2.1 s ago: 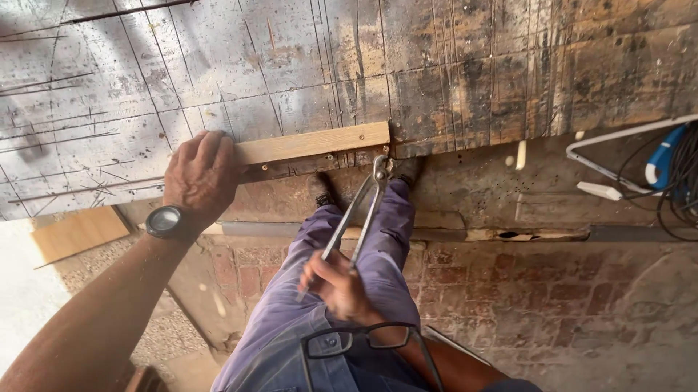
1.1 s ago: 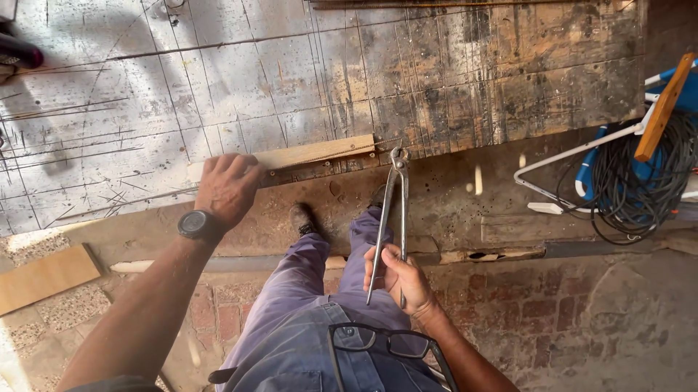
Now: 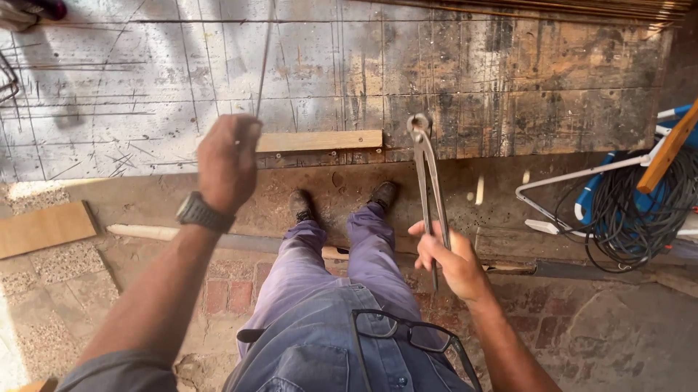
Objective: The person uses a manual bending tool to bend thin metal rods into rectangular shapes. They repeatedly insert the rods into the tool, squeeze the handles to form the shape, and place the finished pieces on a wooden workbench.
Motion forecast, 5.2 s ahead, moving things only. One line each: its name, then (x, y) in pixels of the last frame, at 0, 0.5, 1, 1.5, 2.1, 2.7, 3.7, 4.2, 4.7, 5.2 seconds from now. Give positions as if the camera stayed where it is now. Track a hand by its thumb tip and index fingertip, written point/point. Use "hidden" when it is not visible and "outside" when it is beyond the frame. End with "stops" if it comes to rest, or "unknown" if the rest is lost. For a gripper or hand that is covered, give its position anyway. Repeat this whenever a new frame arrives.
long steel pincers: (430, 191) (442, 151) (458, 119) (461, 109) (459, 162) (448, 184) (433, 209) (450, 181) (420, 198) (409, 221)
thin metal rod: (263, 74) (326, 151) (375, 151) (387, 149) (404, 151) stops
left hand: (252, 128)/(260, 131) (334, 182)/(343, 179) (256, 158)/(260, 161) (279, 155)/(276, 163) (280, 158)/(282, 171) (276, 161)/(280, 173) (276, 158)/(278, 171) (277, 160)/(283, 170) (279, 158)/(284, 171) (278, 162)/(279, 177)
right hand: (423, 239)/(411, 228) (433, 195)/(435, 195) (471, 154)/(472, 149) (472, 145)/(478, 140) (478, 181)/(470, 185) (477, 200)/(455, 198) (454, 229)/(440, 226) (468, 185)/(458, 205) (429, 241)/(433, 244) (423, 251)/(420, 262)

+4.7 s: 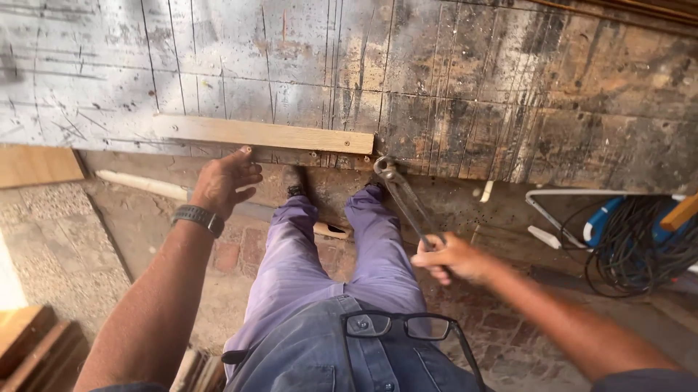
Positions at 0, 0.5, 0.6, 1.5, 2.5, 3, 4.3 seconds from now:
long steel pincers: (409, 209) (391, 234) (414, 233) (437, 198) (408, 216) (362, 231) (345, 243)
thin metal rod: (398, 158) (400, 154) (404, 159) (402, 160) (382, 161) (374, 171) (372, 171)
right hand: (409, 259)/(414, 261) (399, 271)/(395, 279) (425, 261)/(415, 249) (451, 215)/(449, 237) (406, 256)/(403, 265) (339, 258)/(331, 266) (326, 267)/(310, 255)

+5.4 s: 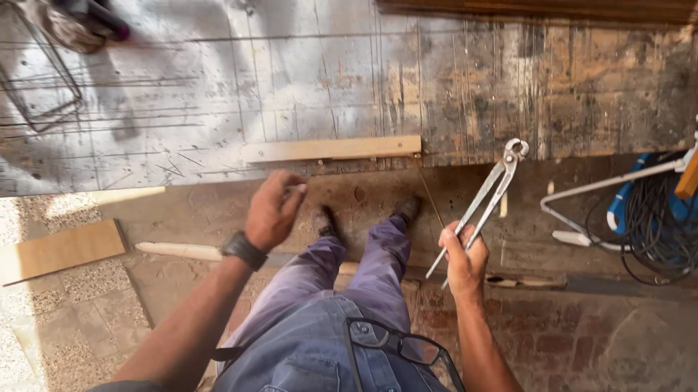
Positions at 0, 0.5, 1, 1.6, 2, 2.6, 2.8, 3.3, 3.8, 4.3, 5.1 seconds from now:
long steel pincers: (480, 207) (520, 167) (588, 196) (508, 246) (513, 237) (505, 229) (493, 215) (451, 197) (442, 201) (498, 208) (484, 193)
thin metal rod: (421, 176) (410, 160) hidden hidden hidden hidden hidden hidden hidden hidden hidden
thin metal rod: hidden hidden hidden hidden hidden hidden (266, 152) (251, 167) (251, 161) (275, 170) (305, 162)
left hand: (304, 187)/(303, 183) (323, 166)/(328, 177) outside outside outside (245, 102)/(210, 113) (198, 153)/(164, 160) (156, 178)/(123, 176) (155, 176)/(125, 170) (257, 188)/(218, 163) (275, 177)/(212, 163)
right hand: (447, 231)/(446, 234) (483, 212)/(477, 201) (555, 232)/(542, 232) (503, 275)/(504, 284) (505, 265)/(506, 273) (488, 250)/(482, 266) (474, 234)/(469, 241) (441, 218)/(442, 225) (435, 222)/(434, 228) (501, 236)/(492, 223) (509, 197)/(483, 206)

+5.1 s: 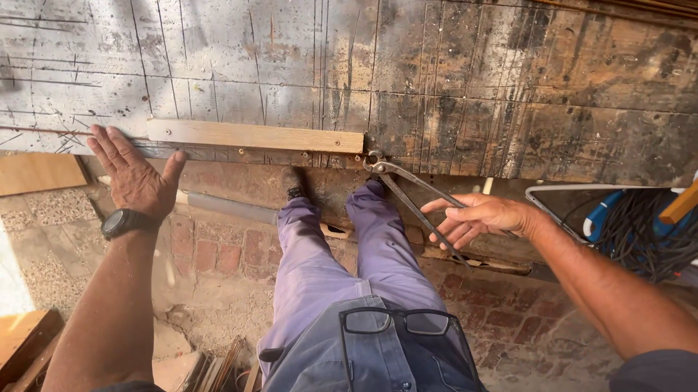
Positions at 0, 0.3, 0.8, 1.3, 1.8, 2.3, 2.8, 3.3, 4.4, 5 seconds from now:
long steel pincers: (426, 201) (425, 200) (380, 217) (318, 210) (333, 222) (371, 232) (349, 176) (467, 182) (510, 131) (440, 195)
thin metal rod: (213, 145) (211, 145) (195, 142) (169, 139) (170, 133) (158, 135) (177, 75) (314, 185) (387, 153) (395, 153)
left hand: (184, 155)/(108, 128) (182, 154)/(107, 129) (182, 151)/(108, 125) (185, 151)/(110, 122) (146, 149)/(126, 136) (114, 140)/(104, 147) (283, 197)/(292, 187) (120, 146)/(179, 143) (248, 147)/(263, 167) (245, 150)/(259, 163)
right hand: (448, 215)/(425, 213) (438, 213)/(443, 239) (370, 265)/(370, 265) (279, 224)/(275, 228) (311, 244)/(300, 242) (350, 264)/(342, 250) (314, 209)/(325, 200) (448, 227)/(452, 221) (504, 165)/(525, 168) (453, 215)/(435, 209)

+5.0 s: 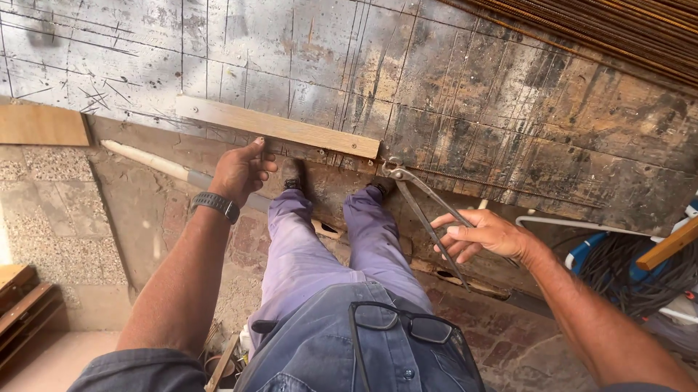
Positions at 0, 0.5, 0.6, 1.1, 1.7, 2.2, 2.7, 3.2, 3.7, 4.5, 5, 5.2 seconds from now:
long steel pincers: (440, 212) (432, 210) (432, 214) (421, 216) (443, 213) (442, 204) (423, 214) (373, 229) (332, 217) (347, 241) (391, 249) (394, 254)
thin metal rod: (404, 167) (406, 170) (404, 170) (403, 168) (401, 165) (405, 168) (403, 173) (381, 175) (370, 183) (375, 179) (372, 184) (371, 186)
right hand: (449, 232)/(433, 225) (441, 223)/(436, 246) (435, 226)/(432, 249) (422, 242)/(425, 256) (462, 232)/(447, 241) (466, 221)/(450, 233) (437, 242)/(436, 256) (356, 267)/(348, 271) (300, 235)/(290, 237) (331, 269)/(319, 249) (354, 261)/(361, 259) (353, 259)/(362, 257)

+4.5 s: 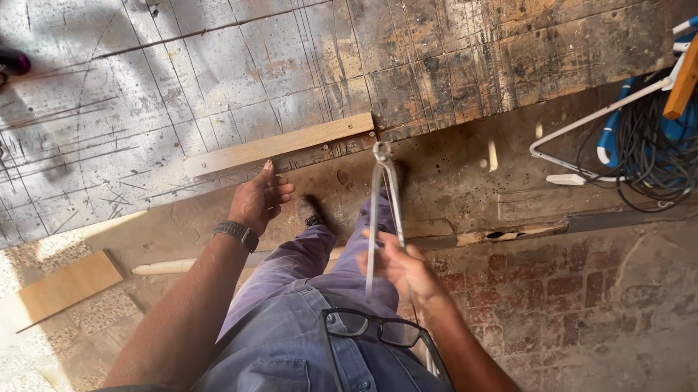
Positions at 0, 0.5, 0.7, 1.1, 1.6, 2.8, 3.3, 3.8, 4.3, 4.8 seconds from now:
long steel pincers: (385, 212) (429, 207) (434, 205) (453, 198) (478, 158) (410, 75) (458, 147) (452, 149) (448, 151) (441, 158)
thin metal rod: (381, 150) (380, 155) (381, 155) (379, 156) (356, 138) (359, 138) (358, 139) (353, 142) stops
left hand: (270, 164)/(285, 180) (273, 167)/(287, 179) (275, 168)/(286, 179) (276, 168)/(287, 178) (333, 143)/(342, 159) (328, 158)/(341, 165) stops
right hand: (384, 243)/(364, 236) (402, 236)/(406, 233) (400, 230)/(406, 226) (413, 234)/(420, 228) (454, 210)/(459, 200) (433, 117)/(434, 106) (482, 164)/(470, 165) (484, 150)/(465, 164) (479, 152)/(470, 178) (474, 163)/(484, 190)

